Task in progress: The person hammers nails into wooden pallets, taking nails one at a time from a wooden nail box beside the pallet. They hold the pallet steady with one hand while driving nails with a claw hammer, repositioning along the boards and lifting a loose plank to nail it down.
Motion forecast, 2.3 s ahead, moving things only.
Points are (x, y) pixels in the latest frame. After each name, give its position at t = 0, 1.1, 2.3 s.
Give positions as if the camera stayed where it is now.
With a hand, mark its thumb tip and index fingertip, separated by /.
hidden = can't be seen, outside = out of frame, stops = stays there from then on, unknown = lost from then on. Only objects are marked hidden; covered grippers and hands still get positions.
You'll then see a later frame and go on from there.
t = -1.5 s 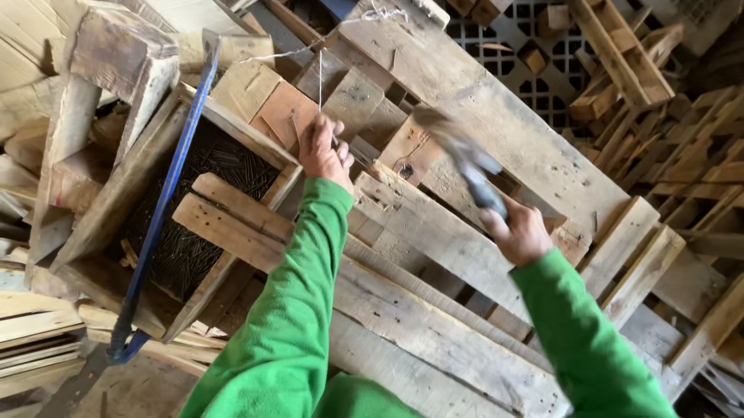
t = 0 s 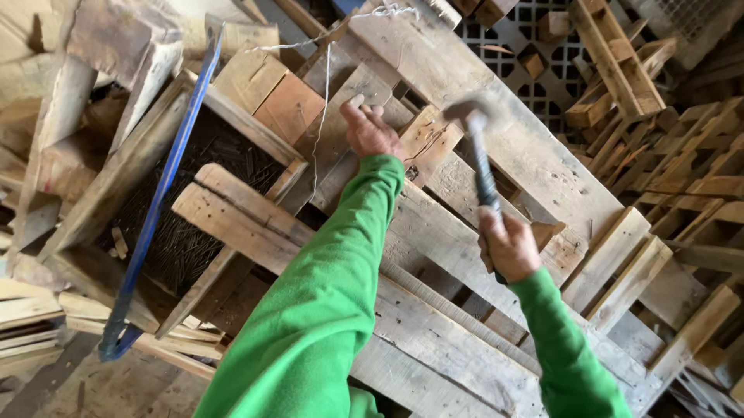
claw hammer: (481, 166) (498, 152) (560, 352)
left hand: (352, 98)/(359, 88) (346, 98)/(347, 93) (454, 165)/(447, 142)
right hand: (492, 203)/(487, 228) (519, 203)/(513, 228) (540, 385)/(526, 385)

